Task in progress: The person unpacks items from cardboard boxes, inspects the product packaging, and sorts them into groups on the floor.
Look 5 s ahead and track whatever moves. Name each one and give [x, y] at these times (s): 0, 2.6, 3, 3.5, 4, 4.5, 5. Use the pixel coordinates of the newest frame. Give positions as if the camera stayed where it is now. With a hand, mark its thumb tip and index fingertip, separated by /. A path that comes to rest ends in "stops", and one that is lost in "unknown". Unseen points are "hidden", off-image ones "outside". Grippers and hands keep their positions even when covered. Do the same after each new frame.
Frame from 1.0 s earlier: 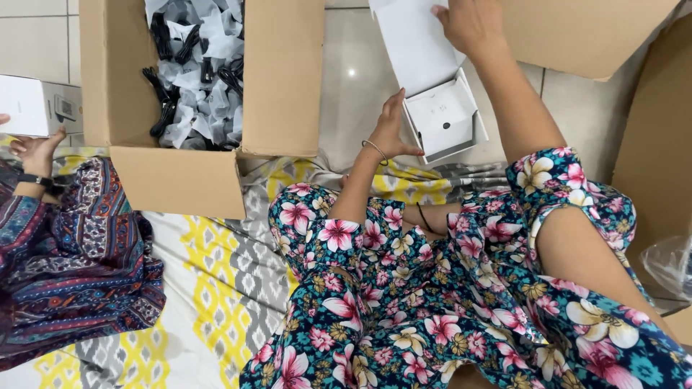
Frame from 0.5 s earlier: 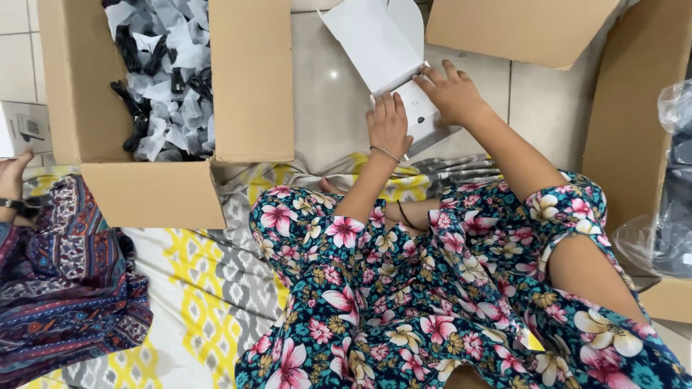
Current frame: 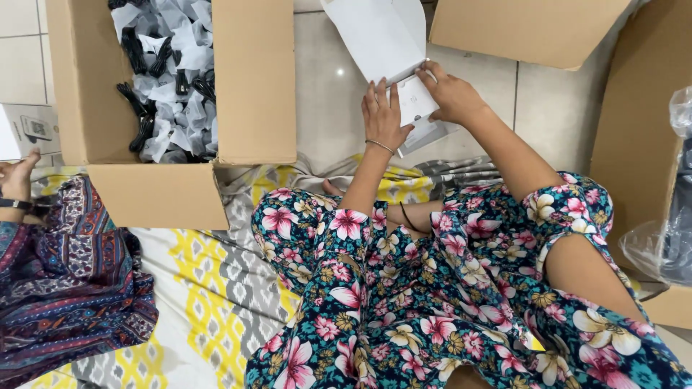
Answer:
white product box with hinged lid: [416, 111] [405, 103] stops
QR-code speaker device in clear plastic bag: hidden [616, 52] [486, 105] [484, 134] [485, 134] [481, 135] [476, 137]
left hand: [411, 128]/[390, 83] outside/[613, 3] [478, 98]/[463, 79] [467, 108]/[476, 98] [455, 103]/[438, 57] [481, 104]/[469, 105] [458, 100]/[455, 70]

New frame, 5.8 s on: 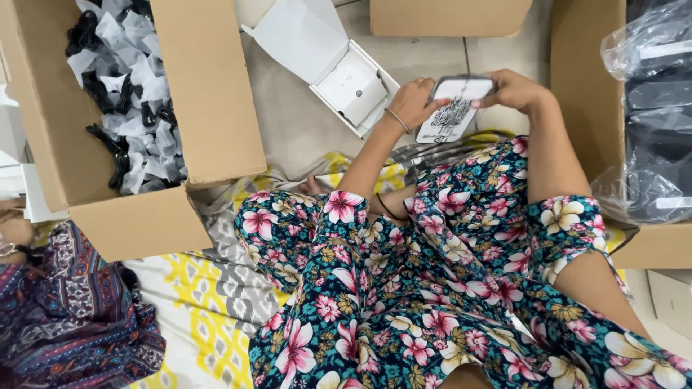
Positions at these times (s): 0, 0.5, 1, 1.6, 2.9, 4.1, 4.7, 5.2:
white product box with hinged lid: [355, 88] [355, 88] [340, 82] [339, 77] [343, 69] [313, 80] stops
QR-code speaker device in clear plastic bag: [454, 107] [342, 76] [345, 84] [342, 78] [347, 72] [318, 78] stops
left hand: [445, 101]/[429, 89] [326, 68]/[325, 90] [341, 83]/[321, 88] [341, 109]/[321, 84] [361, 120]/[328, 57] unknown
right hand: [471, 106]/[464, 90] [346, 44]/[356, 32] [356, 66]/[355, 48] [381, 105]/[369, 51] [389, 97]/[379, 63] unknown

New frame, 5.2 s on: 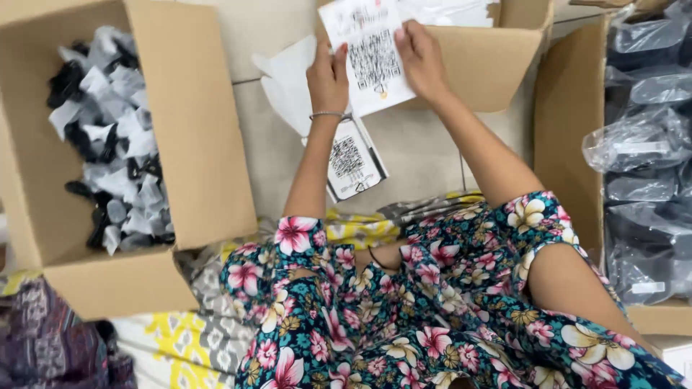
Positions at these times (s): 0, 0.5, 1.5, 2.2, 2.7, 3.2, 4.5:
white product box with hinged lid: [350, 158] [350, 158] [370, 149] [349, 164] [346, 163] [343, 170] [343, 170]
white leaflet with QR code: [370, 54] [365, 136] [366, 150] [366, 150] [356, 162] stops
left hand: [345, 44]/[338, 44] [356, 123]/[333, 111] [324, 115]/[322, 108] [325, 118]/[301, 85] [333, 155]/[314, 110] [340, 157]/[318, 111] [343, 153]/[327, 137]
right hand: [401, 30]/[407, 40] [388, 113]/[390, 98] [396, 58]/[385, 71] [378, 68]/[361, 72] [376, 98]/[360, 93] [391, 103]/[364, 97] [390, 156]/[375, 99]

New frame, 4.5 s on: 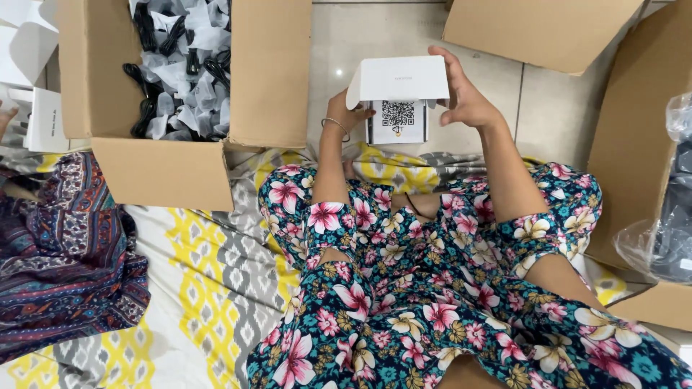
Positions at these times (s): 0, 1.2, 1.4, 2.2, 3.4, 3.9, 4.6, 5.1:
white product box with hinged lid: [397, 106] [400, 110] [402, 109] [407, 108] [405, 111] [412, 108] [417, 74] [414, 65]
white leaflet with QR code: [398, 118] [403, 130] [403, 138] [407, 137] hidden hidden hidden hidden
left hand: [375, 116]/[361, 98] [374, 109]/[361, 89] [361, 116]/[365, 100] [348, 81]/[366, 93] [383, 115]/[370, 98] [378, 84]/[371, 112] [386, 48]/[382, 59] [395, 71]/[379, 31]
right hand: [433, 115]/[427, 53] [425, 108]/[431, 61] [422, 117]/[434, 69] [423, 116]/[444, 69] [426, 140]/[424, 100] [447, 93]/[445, 73] [453, 27]/[453, 48] [442, 62]/[458, 26]

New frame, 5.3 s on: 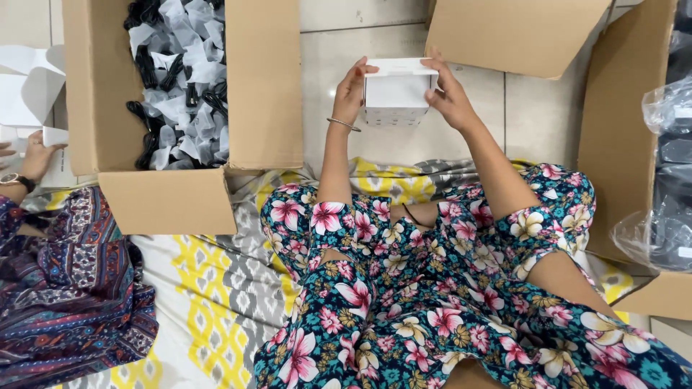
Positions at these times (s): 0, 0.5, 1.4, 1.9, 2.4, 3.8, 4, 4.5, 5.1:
left hand: [368, 75]/[374, 68] [375, 87]/[360, 57] [371, 79]/[364, 62] [369, 81]/[361, 63] [370, 92]/[395, 74] [398, 113]/[393, 77] [394, 118]/[393, 76] [376, 77]/[378, 62] [400, 107]/[380, 61]
right hand: [423, 90]/[425, 61] [419, 85]/[419, 61] [416, 76]/[431, 48] [430, 73]/[436, 54] [403, 117]/[403, 102] [407, 114]/[404, 65] [415, 116]/[405, 62] [408, 97]/[405, 64] [402, 109]/[407, 64]

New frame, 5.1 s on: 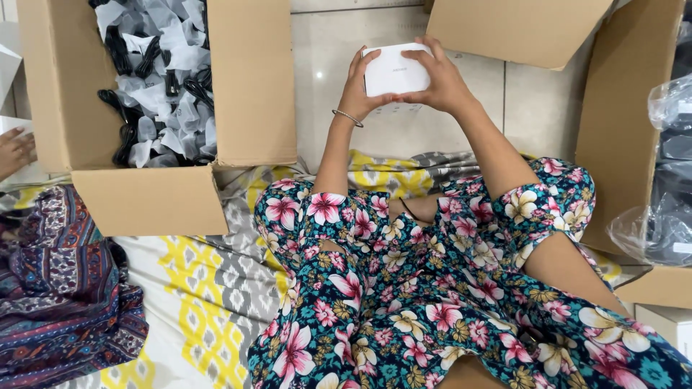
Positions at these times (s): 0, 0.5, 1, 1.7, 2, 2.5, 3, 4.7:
white product box with hinged lid: [397, 78] [397, 80] [398, 79] [398, 80] [398, 78] [397, 79] [399, 84] outside
left hand: [399, 101]/[378, 53] [399, 107]/[381, 58] [398, 105]/[382, 57] [398, 108]/[380, 57] [393, 107]/[373, 51] [378, 79]/[366, 49] [380, 82]/[358, 77] unknown
right hand: [400, 104]/[405, 57] [405, 105]/[407, 59] [406, 106]/[407, 57] [412, 109]/[406, 59] [408, 95]/[410, 49] [412, 59]/[418, 38] [412, 71]/[429, 50] outside

